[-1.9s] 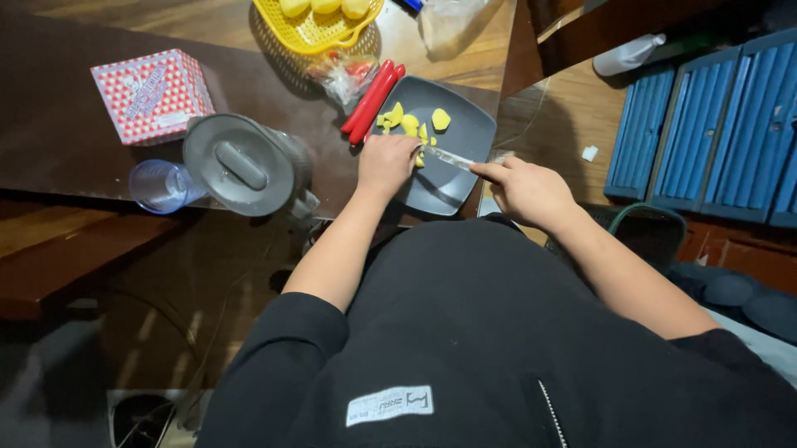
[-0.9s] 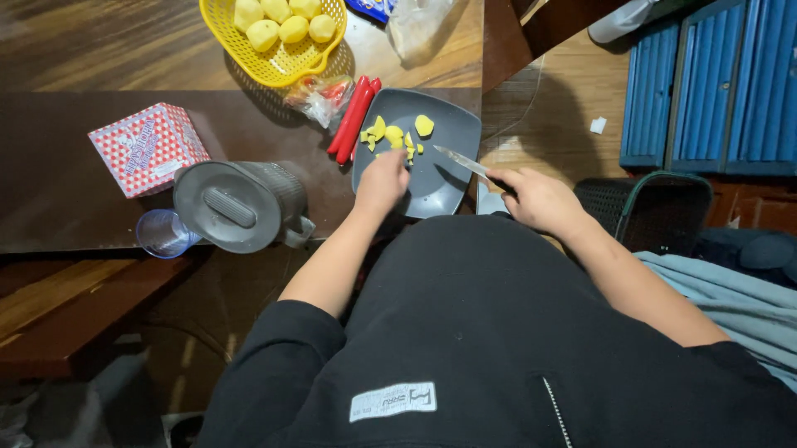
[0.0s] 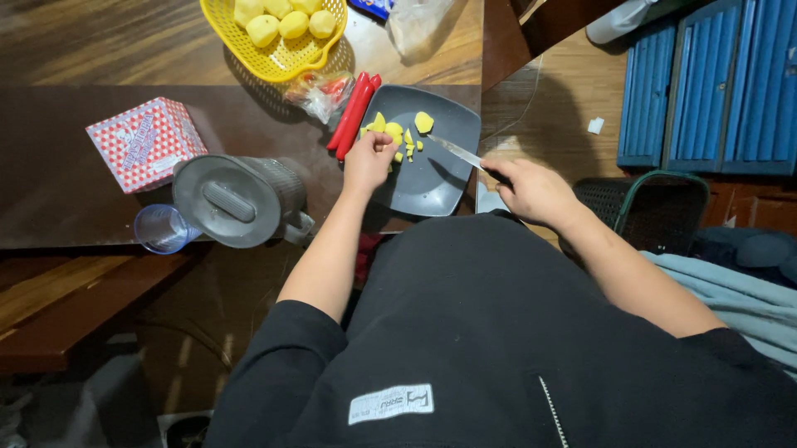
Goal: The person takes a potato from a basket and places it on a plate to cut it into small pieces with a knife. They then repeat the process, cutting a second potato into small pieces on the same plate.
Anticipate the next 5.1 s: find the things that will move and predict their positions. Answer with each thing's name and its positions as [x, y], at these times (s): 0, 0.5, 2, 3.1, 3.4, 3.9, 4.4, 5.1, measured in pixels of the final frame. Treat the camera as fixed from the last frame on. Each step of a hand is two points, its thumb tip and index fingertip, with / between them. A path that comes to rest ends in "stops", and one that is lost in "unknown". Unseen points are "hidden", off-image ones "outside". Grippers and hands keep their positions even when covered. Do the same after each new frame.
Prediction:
kitchen knife with black handle: [476, 161] [476, 164] [453, 141] [497, 119] [507, 126] [496, 134] [492, 138] [489, 138]
round yellow potato slice: [423, 122] [423, 122] [423, 122] [446, 150] [448, 151] [456, 152] stops
left hand: [395, 148]/[387, 144] [394, 149]/[391, 134] [409, 150]/[403, 127] [436, 157]/[435, 152] [446, 173]/[439, 156] [453, 159]/[437, 158] [451, 161]/[448, 160] [453, 159]/[450, 162]
right hand: [502, 190]/[486, 163] [499, 191]/[484, 166] [468, 172]/[481, 146] [528, 127]/[518, 117] [538, 128]/[513, 113] [532, 138]/[496, 128] [535, 137]/[490, 137] [526, 136]/[483, 137]

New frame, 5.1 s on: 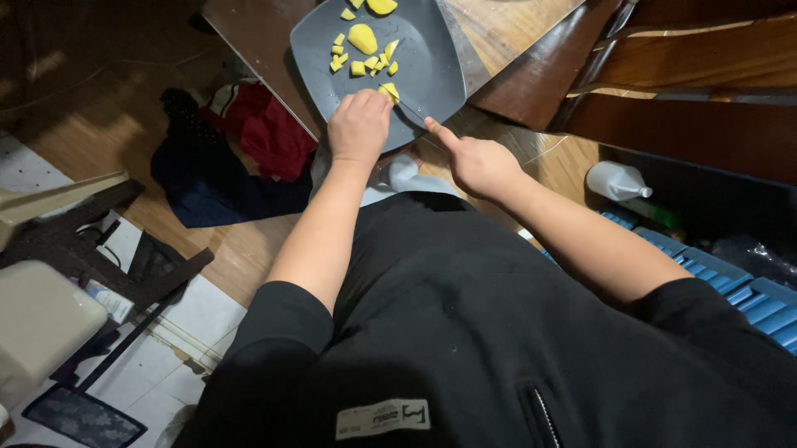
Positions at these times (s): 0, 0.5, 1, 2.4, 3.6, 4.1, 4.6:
left hand: [389, 105]/[384, 105] [388, 104]/[385, 104] [385, 100]/[383, 102] [387, 98]/[377, 87] [383, 97]/[377, 89] stops
right hand: [455, 158]/[428, 118] [470, 166]/[441, 124] [460, 160]/[433, 121] [452, 172]/[434, 125] [451, 159]/[428, 116] [459, 163]/[437, 121] [446, 163]/[423, 117]

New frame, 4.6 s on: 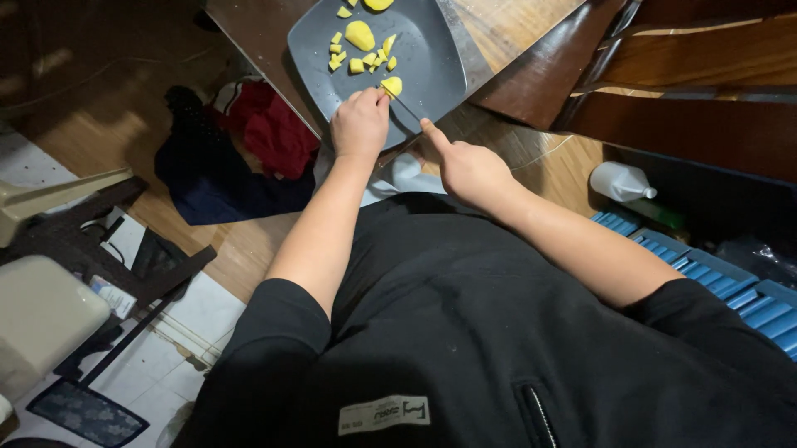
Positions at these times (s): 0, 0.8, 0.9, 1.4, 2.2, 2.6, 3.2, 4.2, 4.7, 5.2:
kitchen knife with black handle: [425, 123] [433, 129] [442, 124] [443, 91] [434, 94] stops
round yellow potato slice: [391, 86] [389, 86] [387, 86] [387, 96] [394, 104] [385, 115] [398, 134] [414, 130] stops
left hand: [386, 97]/[380, 97] [383, 97]/[376, 93] [376, 96]/[371, 79] [388, 106]/[384, 86] [393, 118]/[407, 90] [383, 125]/[384, 110] [376, 114]/[376, 98] [348, 102]/[351, 88] [350, 106]/[356, 89] [370, 107]/[378, 104]
right hand: [450, 164]/[427, 120] [462, 162]/[439, 123] [472, 163]/[449, 120] [456, 135]/[447, 93] [402, 112]/[398, 111] [393, 120]/[399, 130] [407, 137]/[405, 131] [375, 140]/[384, 131] [370, 119]/[383, 111] [375, 114]/[383, 110]

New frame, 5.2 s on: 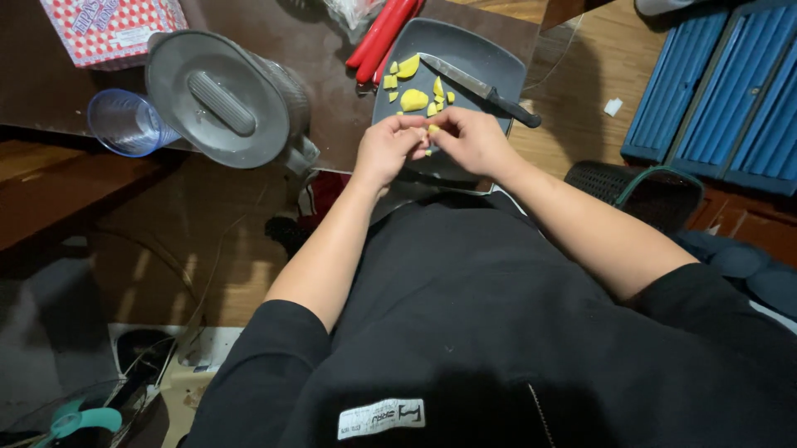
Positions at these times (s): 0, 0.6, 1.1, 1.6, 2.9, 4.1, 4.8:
oval yellow potato slice: [413, 100] [413, 100] [404, 95] [401, 95] [420, 111] [429, 110] [436, 106]
left hand: [422, 130]/[425, 122] [409, 133]/[405, 122] [375, 122]/[371, 105] [381, 123]/[375, 104] [413, 115]/[407, 109] [420, 125]/[422, 119] [417, 133]/[416, 122]
right hand: [431, 133]/[434, 124] [431, 140]/[424, 126] [412, 111]/[409, 88] [415, 106]/[409, 85] [422, 121]/[422, 118] [431, 121]/[439, 106] [439, 117]/[446, 107]

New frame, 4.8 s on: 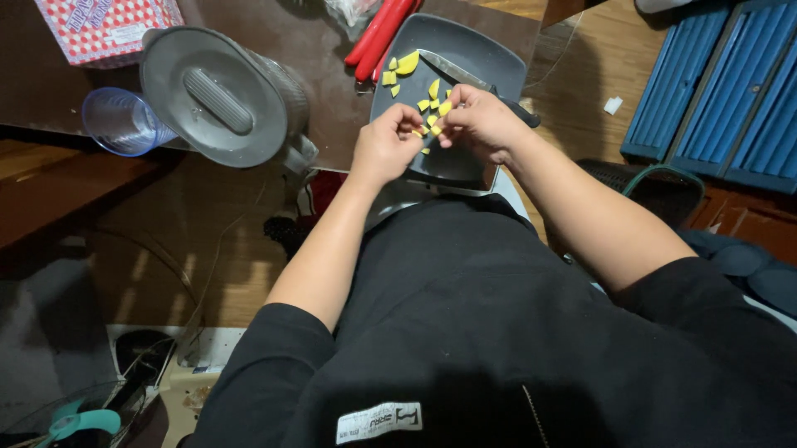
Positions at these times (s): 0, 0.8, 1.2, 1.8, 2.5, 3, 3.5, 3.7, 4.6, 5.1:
oval yellow potato slice: [443, 109] [437, 113] [434, 110] [442, 120] [425, 131] [425, 130] hidden hidden hidden hidden
left hand: [420, 135]/[419, 123] [430, 136]/[424, 130] [430, 130]/[425, 128] [413, 127]/[410, 125] [423, 132]/[420, 132] [420, 137]/[415, 135] [434, 132]/[430, 127] [428, 130]/[425, 126] [449, 123]/[444, 96] [468, 102]/[456, 96]
right hand: [443, 118]/[449, 107] [438, 123]/[444, 112] [437, 120]/[440, 111] [442, 133]/[435, 118] [422, 135]/[428, 128] [431, 142]/[435, 135] [433, 130]/[442, 126] [434, 124]/[438, 123] [456, 113]/[446, 97] [482, 94]/[463, 86]

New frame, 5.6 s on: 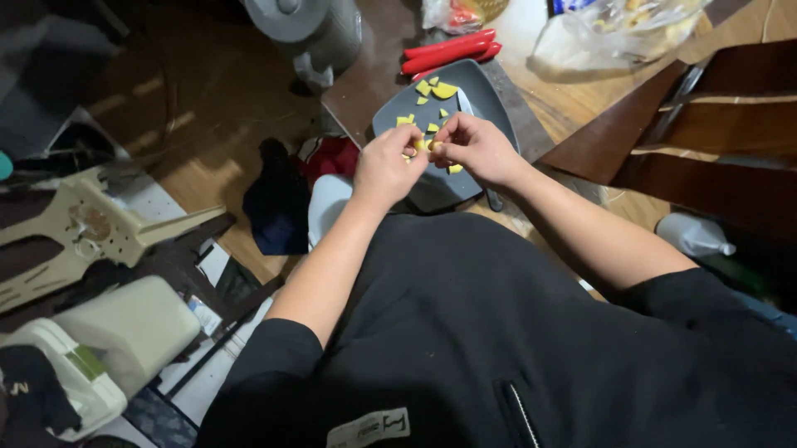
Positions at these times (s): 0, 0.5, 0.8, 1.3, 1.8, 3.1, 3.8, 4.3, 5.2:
half-moon yellow potato slice: [445, 91] [445, 91] [444, 96] [444, 104] [443, 112] [426, 145] [425, 143] [435, 151] [455, 127]
left hand: [425, 150]/[417, 136] [402, 158]/[398, 141] [406, 158]/[402, 141] [408, 157]/[402, 137] [406, 158]/[401, 138] [418, 147]/[413, 144] [419, 147]/[415, 133] [411, 151]/[408, 133] [402, 146]/[396, 129]
right hand: [439, 147]/[442, 142] [445, 125]/[447, 113] [454, 108]/[460, 92] [453, 121]/[453, 117] [449, 117]/[451, 107] [429, 141]/[430, 152] [430, 145]/[432, 151] [440, 143]/[436, 143] [462, 127]/[458, 121]

